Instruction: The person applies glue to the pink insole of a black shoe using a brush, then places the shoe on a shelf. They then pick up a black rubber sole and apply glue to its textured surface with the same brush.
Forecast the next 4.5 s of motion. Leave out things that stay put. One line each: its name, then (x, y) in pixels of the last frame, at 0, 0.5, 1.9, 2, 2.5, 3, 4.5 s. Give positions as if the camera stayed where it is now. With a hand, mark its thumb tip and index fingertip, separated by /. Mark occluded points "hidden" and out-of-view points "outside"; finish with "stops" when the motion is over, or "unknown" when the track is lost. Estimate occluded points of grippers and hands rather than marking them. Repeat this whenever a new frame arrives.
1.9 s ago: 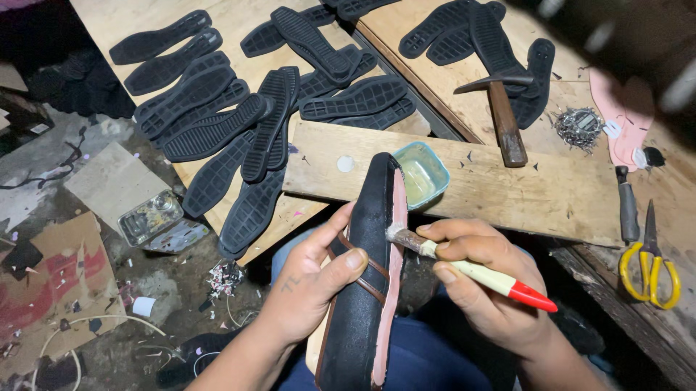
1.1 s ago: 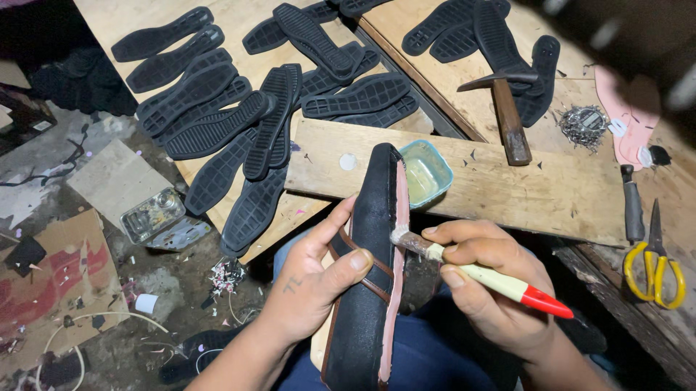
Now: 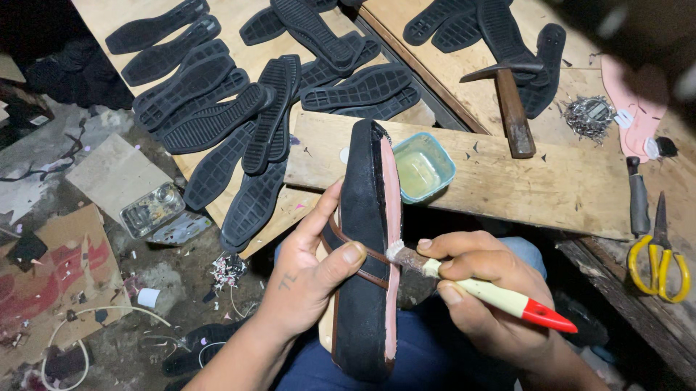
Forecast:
black shoe with brown strap and pink insole: (364, 253) (365, 251) (325, 263) (323, 261) (335, 241) (360, 246) (357, 242)
cream glue brush with red tip: (478, 289) (478, 301) (441, 160) (433, 159) (470, 197) (480, 256) (461, 282)
left hand: (359, 248)/(351, 182) (354, 240)/(347, 182) (293, 247)/(331, 227) (283, 250)/(320, 231) (307, 248)/(329, 192) (337, 257)/(346, 192) (347, 244)/(339, 193)
right hand: (446, 290)/(449, 269) (445, 295)/(450, 276) (427, 169)/(437, 157) (415, 169)/(423, 158) (454, 201)/(447, 199) (445, 265)/(443, 246) (418, 286)/(424, 260)

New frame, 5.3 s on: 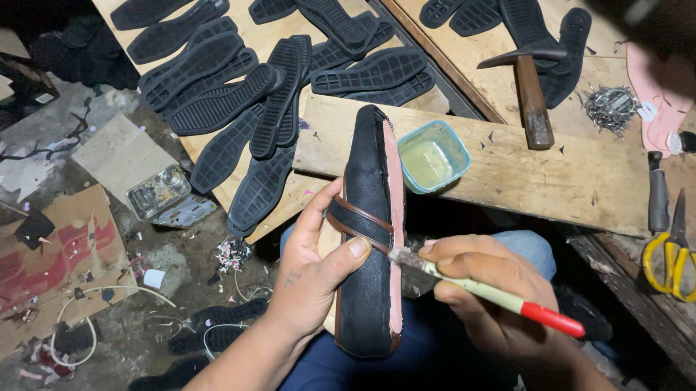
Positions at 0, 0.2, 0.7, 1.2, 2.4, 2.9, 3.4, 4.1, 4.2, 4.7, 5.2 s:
black shoe with brown strap and pink insole: (369, 234) (369, 235) (368, 225) (364, 217) (355, 206) (351, 206) (321, 213) (325, 218) (321, 216) (325, 205) (319, 200)
cream glue brush with red tip: (483, 291) (489, 290) (475, 299) (493, 312) (466, 318) (471, 344) (507, 196) (452, 154) (450, 152) (491, 167) (502, 189)
left hand: (367, 246)/(354, 183) (363, 242)/(355, 185) (362, 243)/(344, 176) (357, 240)/(341, 172) (353, 229)/(331, 165) (345, 222)/(327, 164) (289, 203)/(329, 202) (291, 219)/(320, 206) (279, 213)/(318, 196) (321, 242)/(290, 200) (330, 249)/(284, 196)
right hand: (441, 288)/(450, 264) (445, 288)/(456, 263) (434, 296)/(447, 268) (442, 309)/(455, 284) (420, 310)/(433, 285) (426, 332)/(435, 312) (482, 199)/(491, 185) (444, 160)/(448, 150) (438, 161)/(444, 153) (481, 167)/(481, 162) (502, 181)/(487, 181)

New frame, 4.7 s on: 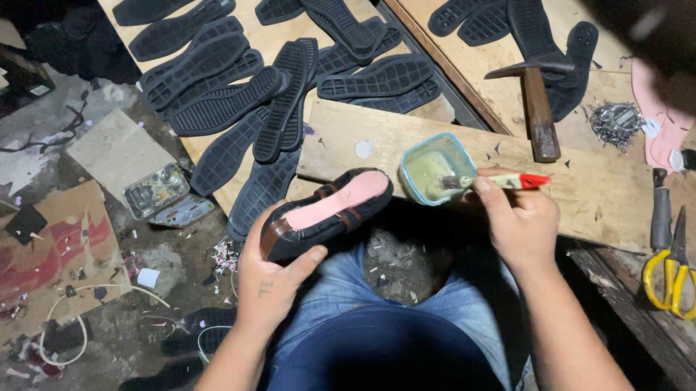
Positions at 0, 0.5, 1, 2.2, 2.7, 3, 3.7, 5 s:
black shoe with brown strap and pink insole: (327, 214) (322, 210) (380, 209) (386, 205) (390, 211) (385, 207) (373, 208) (376, 236)
cream glue brush with red tip: (495, 181) (505, 204) (500, 353) (525, 358) (530, 292) (524, 313) (501, 350) (514, 353)
left hand: (322, 252)/(291, 208) (332, 261)/(287, 206) (390, 287)/(358, 261) (403, 303)/(374, 275) (408, 296)/(381, 278) (405, 293)/(380, 271) (397, 287)/(365, 252) (384, 294)/(357, 238)
right hand: (485, 181)/(485, 175) (505, 196)/(490, 195) (452, 326)/(460, 302) (463, 344)/(471, 312) (482, 292)/(483, 264) (469, 309)/(473, 280) (445, 336)/(459, 311) (457, 336)/(465, 317)

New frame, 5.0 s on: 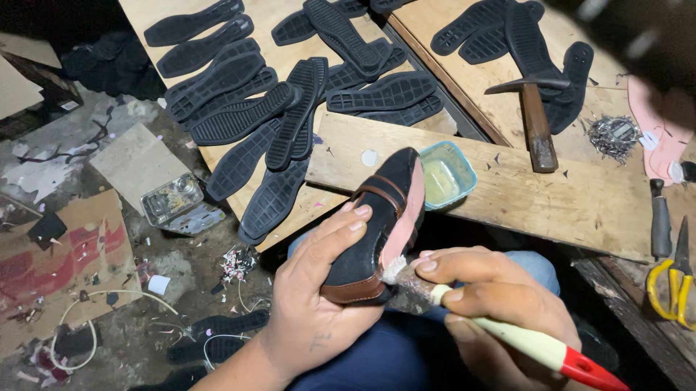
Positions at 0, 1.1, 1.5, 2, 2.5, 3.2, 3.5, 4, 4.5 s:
black shoe with brown strap and pink insole: (378, 228) (378, 267) (379, 273) (374, 278) (384, 273) (383, 278) (382, 277) (382, 277) (413, 292)
cream glue brush with red tip: (503, 330) (506, 329) (496, 326) (491, 324) (493, 250) (493, 288) (491, 289) (494, 290) (496, 267)
left hand: (386, 285)/(361, 227) (391, 324)/(374, 235) (395, 326)/(377, 237) (391, 322)/(381, 241) (390, 316)/(372, 234) (392, 308)/(380, 233) (391, 305)/(381, 236) (386, 297)/(378, 232) (375, 269)/(373, 217)
right hand: (452, 318)/(457, 297) (455, 315)/(457, 297) (444, 313)/(449, 293) (439, 310)/(442, 292) (459, 266)/(453, 245) (451, 286)/(448, 263) (448, 290)/(445, 265) (452, 294)/(448, 272) (459, 271)/(448, 247)

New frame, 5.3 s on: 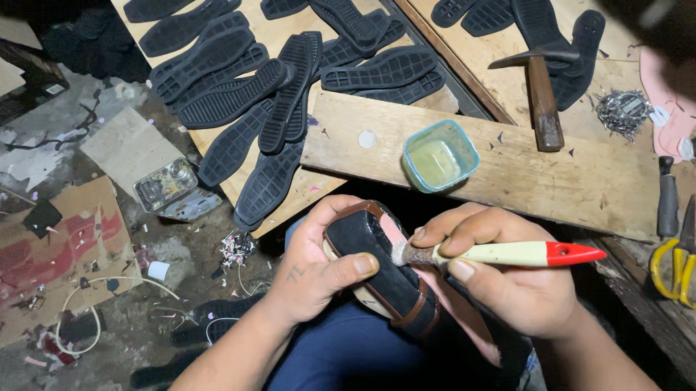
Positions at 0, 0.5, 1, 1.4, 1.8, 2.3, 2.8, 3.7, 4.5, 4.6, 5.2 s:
black shoe with brown strap and pink insole: (413, 285) (408, 282) (404, 227) (391, 200) (383, 195) (379, 198) (382, 210) (378, 200) (367, 204) (352, 220) (343, 247)
cream glue brush with red tip: (498, 254) (533, 244) (528, 267) (527, 279) (501, 299) (489, 310) (490, 314) (503, 315) (498, 318) (497, 313) (478, 295)
left hand: (373, 263)/(370, 208) (370, 264)/(368, 205) (395, 308)/(358, 246) (389, 279)/(359, 259) (387, 274)/(361, 256) (382, 272)/(360, 246) (383, 278)/(360, 239) (379, 275)/(351, 235) (364, 276)/(330, 221) (371, 282)/(322, 221) (364, 301)/(321, 218)
right hand: (463, 266)/(450, 252) (493, 267)/(484, 255) (466, 265)/(479, 242) (464, 269)/(473, 248) (443, 288)/(451, 266) (430, 300)/(442, 272) (430, 305)/(438, 283) (441, 304)/(448, 275) (428, 304)/(442, 283) (432, 302)/(441, 279) (423, 291)/(419, 265)

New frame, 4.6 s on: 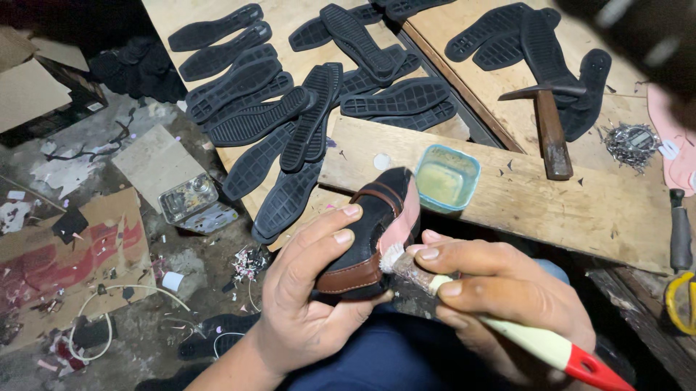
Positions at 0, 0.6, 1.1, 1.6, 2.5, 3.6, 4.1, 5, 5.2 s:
black shoe with brown strap and pink insole: (370, 236) (360, 261) (361, 258) (313, 259) (346, 219) (359, 225) stops
cream glue brush with red tip: (505, 327) (487, 310) (549, 267) (545, 214) (411, 294) (465, 281) (459, 295) (446, 318) (437, 309)
left hand: (385, 296)/(344, 235) (377, 314)/(341, 233) (331, 276)/(309, 212) (273, 202)/(314, 194) (313, 186)/(357, 191) (356, 203)/(322, 176) (352, 200)/(321, 177) (328, 192)/(316, 190) (330, 193)/(319, 190)
right hand: (442, 316)/(451, 293) (434, 305)/(431, 280) (490, 268)/(495, 248) (508, 217)/(505, 203) (379, 305)/(378, 288) (434, 279)/(436, 260) (428, 292)/(426, 275) (416, 312)/(415, 297) (408, 301)/(406, 286)

